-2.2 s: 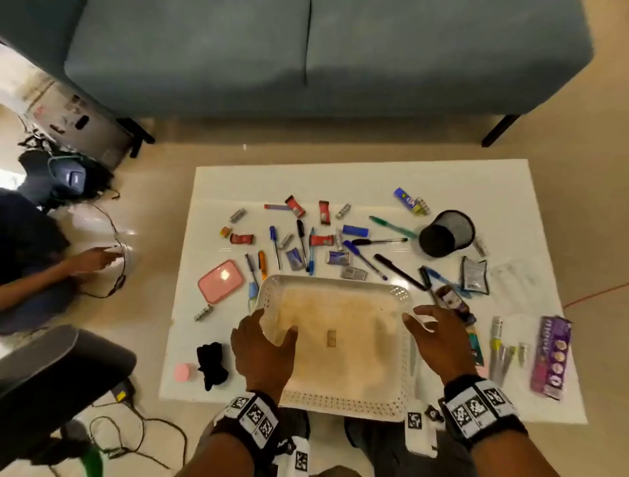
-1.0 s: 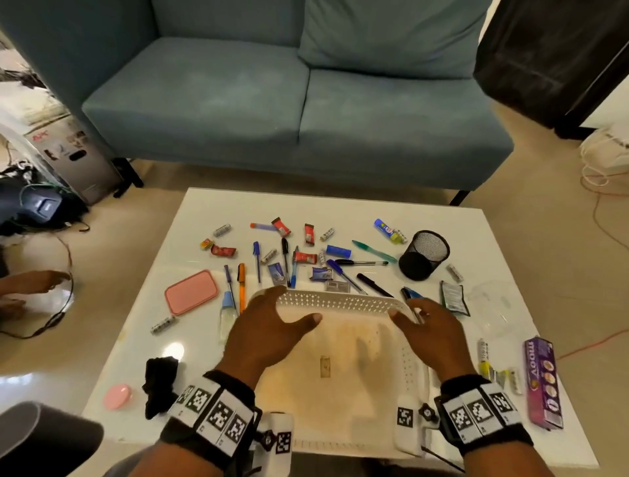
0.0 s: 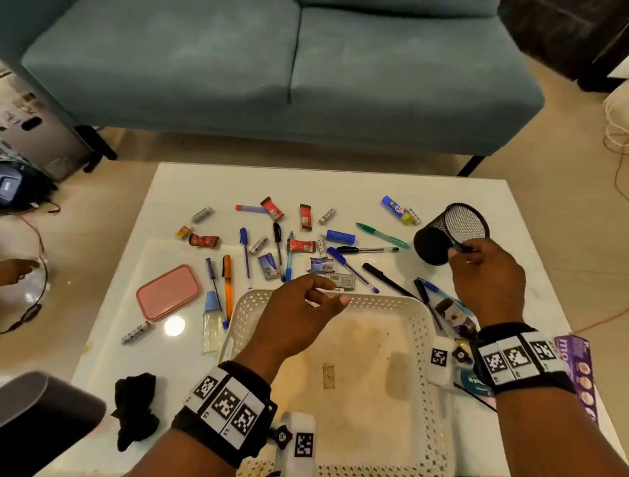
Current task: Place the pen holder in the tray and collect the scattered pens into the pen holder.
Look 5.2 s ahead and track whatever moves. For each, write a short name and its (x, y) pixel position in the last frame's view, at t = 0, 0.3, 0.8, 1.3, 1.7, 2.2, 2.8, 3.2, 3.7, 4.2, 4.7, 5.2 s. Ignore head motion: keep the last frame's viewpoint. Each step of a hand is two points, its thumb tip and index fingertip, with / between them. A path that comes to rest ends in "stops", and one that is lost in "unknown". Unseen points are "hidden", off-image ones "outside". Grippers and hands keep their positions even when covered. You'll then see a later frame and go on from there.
black mesh pen holder: (450, 234) (373, 234) (337, 291) (356, 346) (356, 354) (355, 361) stops
black-capped pen: (425, 298) (425, 298) (425, 298) (425, 298) (425, 298) (426, 303) (431, 276) (342, 311) (346, 332) (367, 350) stops
light blue pen: (440, 293) (440, 293) (440, 293) (440, 293) (440, 293) (440, 293) (440, 293) (440, 293) (425, 285) (419, 247) (362, 287) (351, 329)
left hand: (347, 294)/(336, 287) (351, 295)/(321, 252) (354, 329)/(325, 264) (358, 393)/(355, 317) (352, 399)/(354, 327) (354, 415)/(364, 319) (359, 319)/(350, 301) (337, 282)/(345, 282) (362, 332)/(356, 327) (357, 319)/(351, 302) (362, 318)/(367, 292) (361, 326)/(361, 322)
right hand: (454, 251)/(461, 246) (383, 252)/(391, 249) (380, 277)/(378, 265) (429, 300)/(426, 294) (445, 316)/(442, 319) (451, 333)/(451, 333) (449, 315)/(459, 324) (360, 342)/(365, 344) (425, 281)/(438, 270) (412, 227)/(418, 232) (376, 261)/(376, 259) (397, 280)/(406, 270)

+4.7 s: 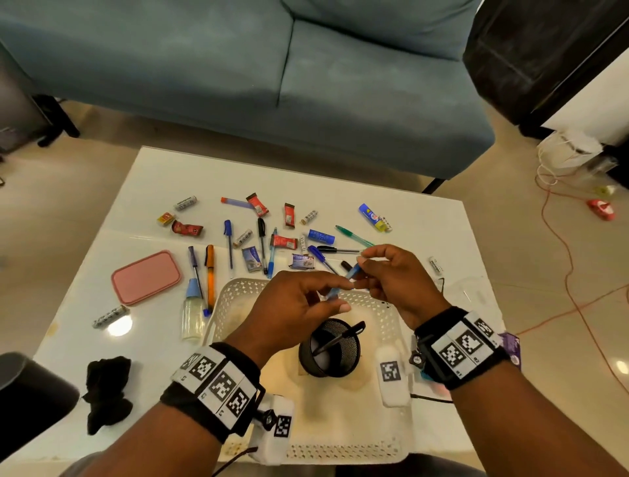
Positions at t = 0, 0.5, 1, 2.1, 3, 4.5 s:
light blue pen: (345, 279) (334, 316) (335, 353) stops
dark marker pen: (347, 266) (347, 266) (362, 272) (347, 312) (323, 322) (323, 322)
blue-capped clear pen: (323, 261) (323, 261) (323, 261) (323, 261) (337, 271) (365, 283)
left hand: (348, 304)/(353, 281) (348, 310)/(347, 307) (342, 318)/(339, 306) (343, 316)/(348, 311) (324, 259)/(326, 257) (360, 282)/(358, 293)
right hand: (360, 257)/(359, 256) (370, 278)/(379, 271) (368, 276)/(376, 273) (345, 313)/(340, 304) (388, 305)/(386, 296) (396, 304)/(388, 293)

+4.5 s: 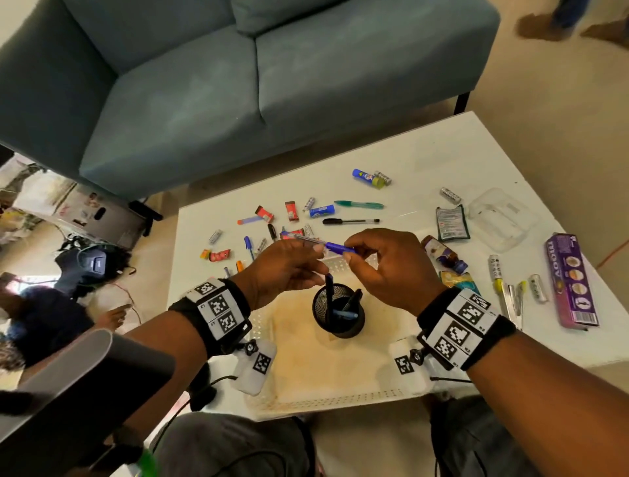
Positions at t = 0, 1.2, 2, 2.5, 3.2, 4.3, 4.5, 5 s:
blue-capped clear pen: (326, 245) (333, 293) stops
black-capped clear pen: (351, 221) (351, 221) (349, 219) (335, 233) (320, 287) (351, 298) stops
green pen: (359, 205) (359, 205) (359, 205) (359, 205) (359, 205) (359, 209) (356, 206) (319, 231)
left hand: (322, 246)/(326, 256) (325, 223)/(321, 220) (336, 233)/(322, 226) (314, 235)/(312, 245) (310, 278)/(309, 273) (315, 289)/(315, 273) (313, 287)/(313, 272) (306, 279)/(303, 271)
right hand: (349, 253)/(342, 246) (350, 260)/(349, 250) (352, 272)/(350, 259) (350, 250)/(347, 215) (316, 273)/(320, 264) (366, 216)/(372, 206) (363, 213)/(363, 202) (336, 245)/(329, 238)

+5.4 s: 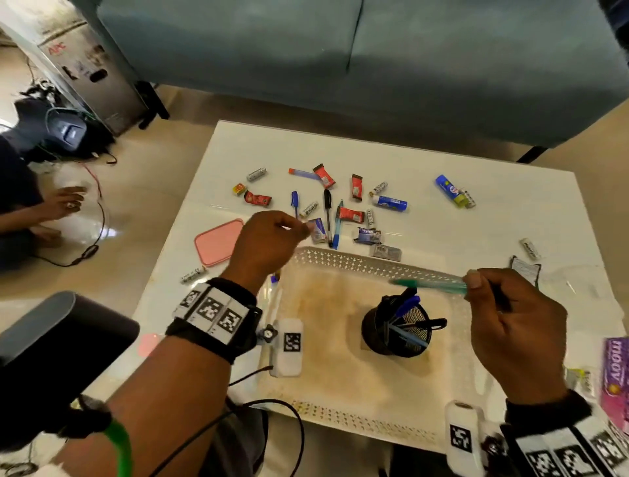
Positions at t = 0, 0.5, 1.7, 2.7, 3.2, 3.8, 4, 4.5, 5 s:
green pen: (432, 285) (421, 309) (423, 321) (423, 321) (423, 321) (423, 321) (423, 321) hidden hidden
orange pen: (278, 243) (278, 243) (345, 241) (413, 298) (413, 304) (412, 330) stops
slim blue and grey pen: (266, 237) (266, 237) (339, 254) (398, 271) (406, 284) (444, 290) (445, 293) (412, 303) hidden
left hand: (313, 222)/(306, 233) (288, 250)/(268, 240) (358, 233)/(341, 250) (414, 273)/(406, 265) (422, 293)/(415, 284) (409, 300)/(416, 279) (395, 295)/(406, 275) (405, 313)/(407, 288) (395, 312)/(400, 292)
right hand: (477, 275)/(466, 283) (434, 291)/(433, 304) (430, 288)/(432, 290) (424, 286)/(432, 279) (432, 288)/(431, 279) (449, 282)/(450, 280) (447, 283)/(461, 264) (414, 307)/(414, 300) (400, 340)/(401, 330)

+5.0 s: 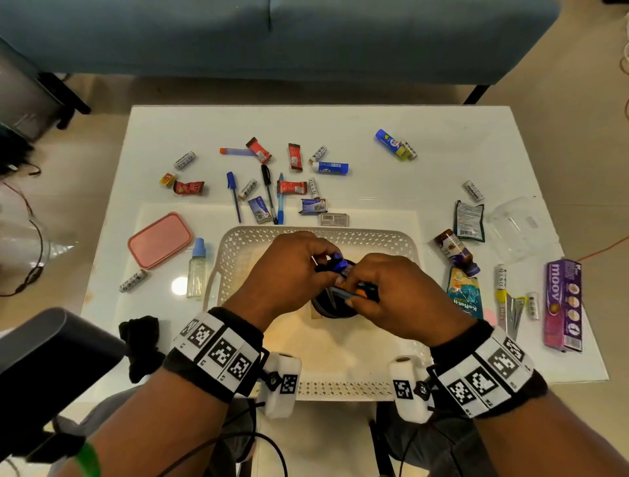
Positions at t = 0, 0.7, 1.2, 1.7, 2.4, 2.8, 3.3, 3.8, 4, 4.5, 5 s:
orange pen: (355, 290) (351, 272) (342, 283) (355, 308) stops
blue-capped ballpoint pen: (234, 196) (234, 196) (234, 196) (234, 196) (234, 196) (236, 195) (388, 259) (395, 242) (380, 249) (355, 272) hidden
left hand: (340, 279)/(342, 258) (340, 281)/(351, 253) (340, 257)/(357, 236) (340, 259)/(344, 247) (249, 211)/(219, 216) (232, 207)/(220, 214) (343, 287)/(342, 295) (351, 345)/(351, 271) (342, 323)/(343, 294) (351, 307)/(345, 284) (358, 282)/(354, 280)
right hand: (346, 306)/(346, 296) (363, 276)/(353, 265) (359, 261)/(354, 256) (354, 264)/(348, 251) (375, 248)/(375, 237) (371, 249)/(371, 239) (377, 231)/(382, 200) (402, 221)/(417, 196) (383, 236)/(390, 209) (359, 264)/(354, 256) (360, 259)/(348, 262)

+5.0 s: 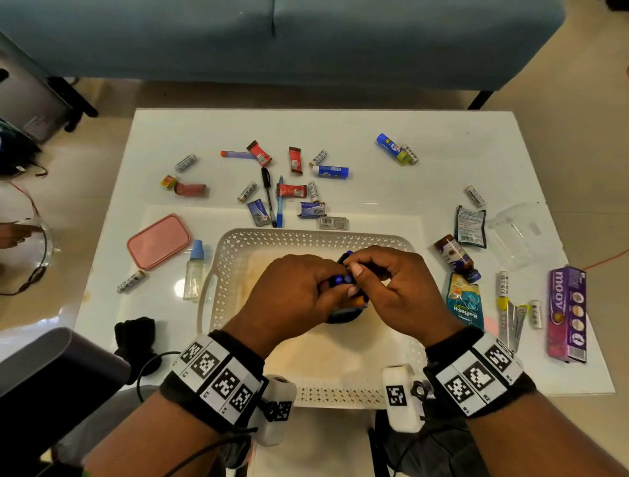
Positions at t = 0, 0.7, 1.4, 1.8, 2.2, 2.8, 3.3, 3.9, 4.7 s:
black-capped ballpoint pen: (268, 195) (268, 195) (272, 191) (277, 191) (277, 195) (293, 171) (368, 239) (342, 273) hidden
light blue click pen: (279, 202) (279, 202) (279, 202) (281, 208) (280, 211) (281, 197) (339, 233) (321, 239) (352, 260)
left hand: (354, 286)/(350, 285) (327, 276)/(337, 266) (274, 214)/(259, 202) (289, 207)/(261, 201) (289, 208)/(269, 201) (289, 187)/(299, 206) (330, 256)/(322, 278) (333, 269)/(331, 255) (344, 287)/(352, 260)
right hand: (357, 263)/(345, 266) (347, 278)/(343, 263) (388, 251)/(390, 248) (385, 244)/(384, 243) (388, 242)/(385, 244) (390, 231)/(391, 236) (379, 227)/(388, 199) (360, 261)/(349, 252) (366, 245)/(380, 232)

